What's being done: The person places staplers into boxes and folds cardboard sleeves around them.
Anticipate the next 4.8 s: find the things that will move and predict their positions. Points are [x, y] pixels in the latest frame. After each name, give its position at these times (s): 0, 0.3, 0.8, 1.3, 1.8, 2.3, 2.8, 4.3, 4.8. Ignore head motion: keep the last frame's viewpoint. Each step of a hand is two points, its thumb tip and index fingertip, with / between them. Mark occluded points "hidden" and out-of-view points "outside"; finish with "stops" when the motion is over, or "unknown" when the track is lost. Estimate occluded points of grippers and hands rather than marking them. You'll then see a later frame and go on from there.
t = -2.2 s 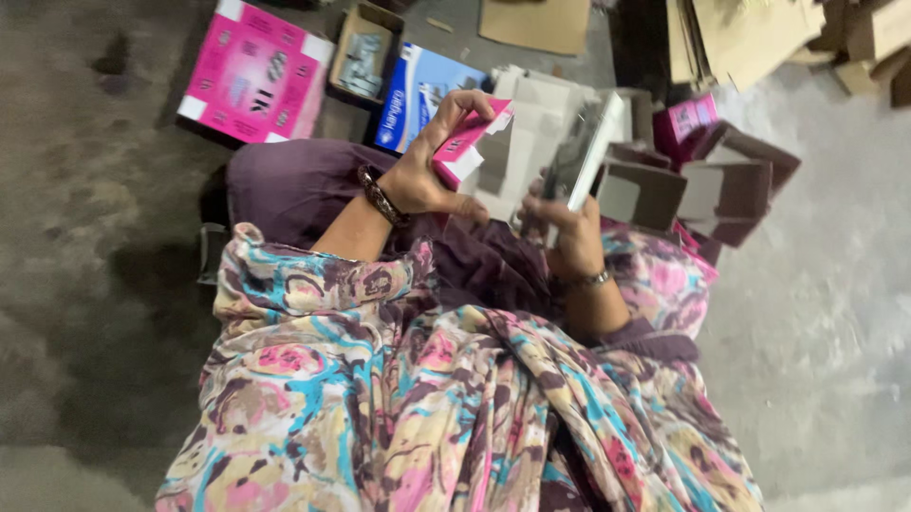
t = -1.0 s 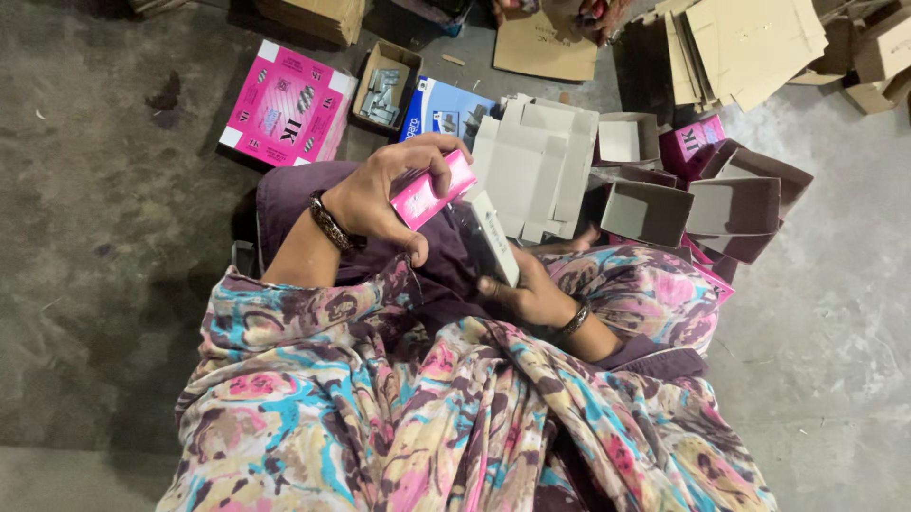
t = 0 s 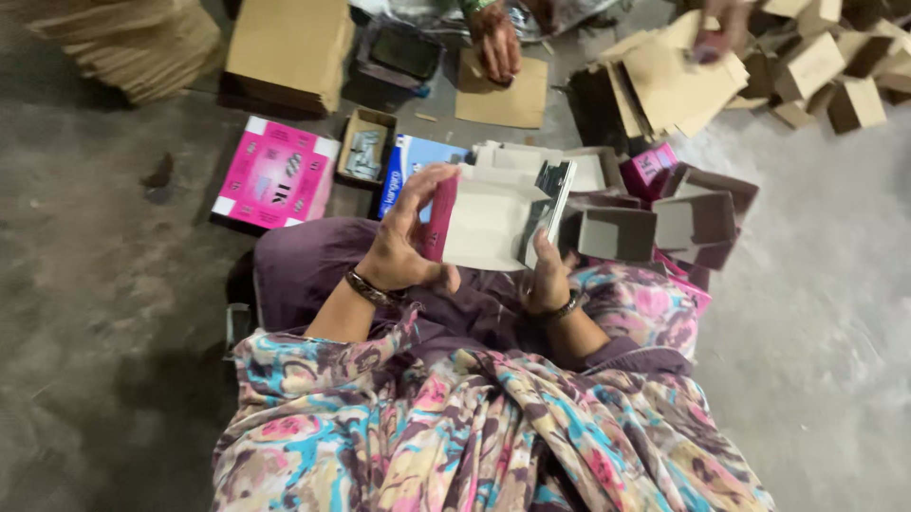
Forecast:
white and metal stapler: [547, 210] [559, 195] [506, 208] [494, 235] [489, 237] [419, 245] [494, 226] [470, 268] [478, 257]
pink cardboard box with grey inside: [481, 220] [481, 250] [460, 300] [448, 299] [432, 291] [408, 272] [380, 250] [411, 217] [423, 231]
left hand: [462, 288]/[442, 170] [453, 287]/[453, 211] [463, 262]/[456, 273] [427, 222]/[452, 250] [441, 222]/[447, 222] [467, 225]/[462, 211] [449, 234]/[439, 182] [397, 266]/[417, 211] [441, 287]/[462, 198]
right hand: [536, 233]/[519, 225] [530, 248]/[520, 234] [500, 256]/[497, 241] [470, 272]/[484, 232] [481, 271]/[495, 238] [435, 278]/[442, 247] [465, 272]/[478, 250] [472, 314]/[466, 271] [468, 299]/[472, 261]

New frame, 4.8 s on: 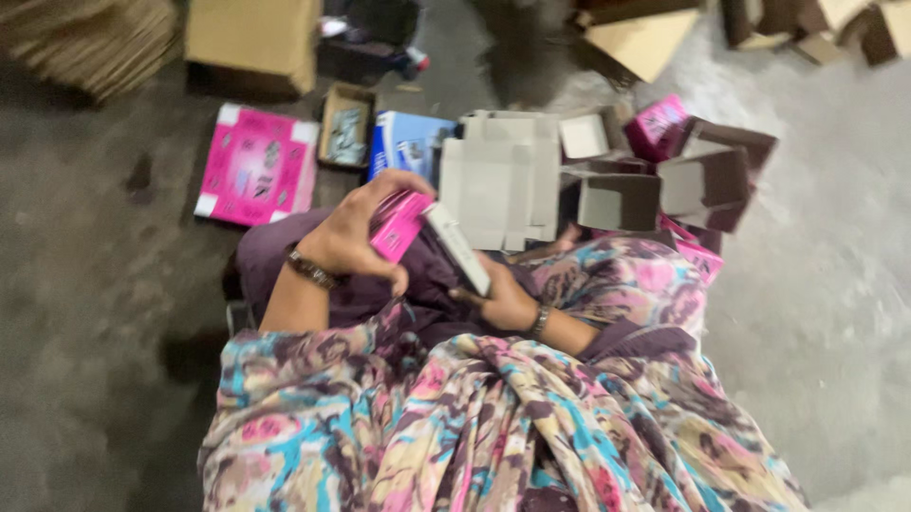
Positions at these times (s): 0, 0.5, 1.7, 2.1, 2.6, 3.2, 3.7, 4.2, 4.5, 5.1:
white and metal stapler: [455, 249] [464, 206] [519, 154] [512, 153] [511, 179] [534, 165] [503, 173] [567, 182] [528, 219] [482, 183]
pink cardboard box with grey inside: [401, 228] [439, 95] [713, 292] stops
pink cardboard box with grey inside: [494, 192] [494, 192] [481, 178] [476, 173] [464, 210] [482, 222] [478, 256] [479, 256] [462, 287] [446, 269]
left hand: [409, 291]/[420, 195] [437, 175]/[398, 58] [465, 216]/[453, 173] [454, 226]/[436, 162] [453, 214]/[443, 205] [462, 197]/[441, 159] [450, 198]/[436, 213] [456, 193]/[485, 200] [453, 217]/[456, 200] [406, 255]/[452, 207]
right hand: [450, 294]/[451, 254] [450, 251]/[450, 240] [501, 206]/[510, 189] [501, 203]/[509, 188] [498, 216]/[507, 200] [524, 207]/[520, 193] [504, 229]/[493, 237] [511, 254]/[512, 197] [502, 259]/[507, 229] [469, 220]/[484, 198]

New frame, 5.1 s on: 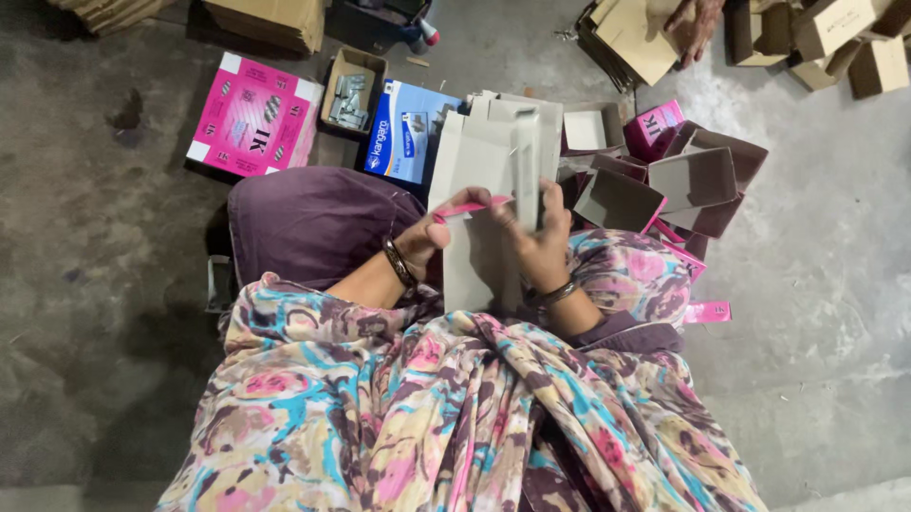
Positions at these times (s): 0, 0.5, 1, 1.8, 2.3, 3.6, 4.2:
white and metal stapler: [525, 171] [502, 216] [466, 249] [484, 227] [524, 184] [558, 182] [513, 204]
pink cardboard box with grey inside: [478, 253] [420, 138] [440, 187] [431, 194] [415, 137] [476, 232] [474, 244]
left hand: [438, 231]/[490, 190] [441, 212]/[426, 143] [433, 264]/[444, 191] [430, 265]/[440, 190] [435, 224]/[417, 81] [451, 177]/[471, 192] [452, 189]/[463, 173]
right hand: [503, 207]/[523, 187] [487, 259]/[480, 242] [461, 296]/[458, 251] [477, 274]/[476, 228] [511, 236]/[497, 215] [500, 223]/[523, 184] [506, 231]/[527, 190]

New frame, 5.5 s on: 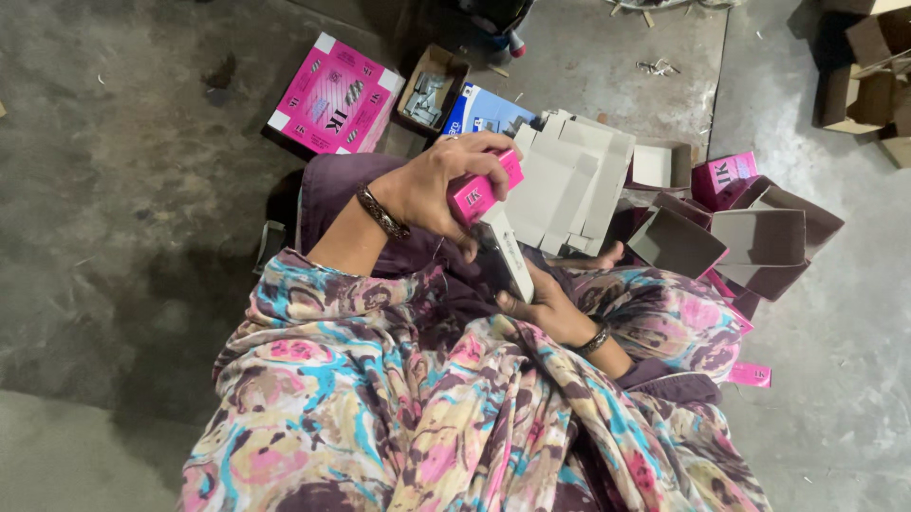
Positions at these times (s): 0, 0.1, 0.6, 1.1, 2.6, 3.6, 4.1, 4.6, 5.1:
white and metal stapler: [504, 253] [498, 257] [508, 243] [520, 240] [600, 162] [629, 168] [649, 176] [593, 183] [597, 156]
pink cardboard box with grey inside: [485, 186] [482, 190] [464, 170] [479, 199] [777, 194] stops
pink and grey cardboard box blank: [558, 185] [558, 185] [558, 185] [558, 185] [552, 169] [568, 155] [585, 199] [546, 243] [486, 249]
left hand: [471, 262]/[495, 193] [468, 267]/[494, 198] [434, 231]/[468, 174] [461, 271]/[477, 201] [525, 217]/[525, 160] [529, 160]/[523, 158] [563, 207]/[567, 157] [549, 187]/[539, 200] [476, 174]/[490, 191]
right hand: [498, 301]/[496, 253] [490, 303]/[493, 255] [499, 292]/[496, 264] [510, 286]/[506, 258] [569, 203]/[584, 189] [590, 198]/[612, 192] [599, 212]/[616, 193] [564, 231]/[564, 222] [544, 203]/[572, 161]

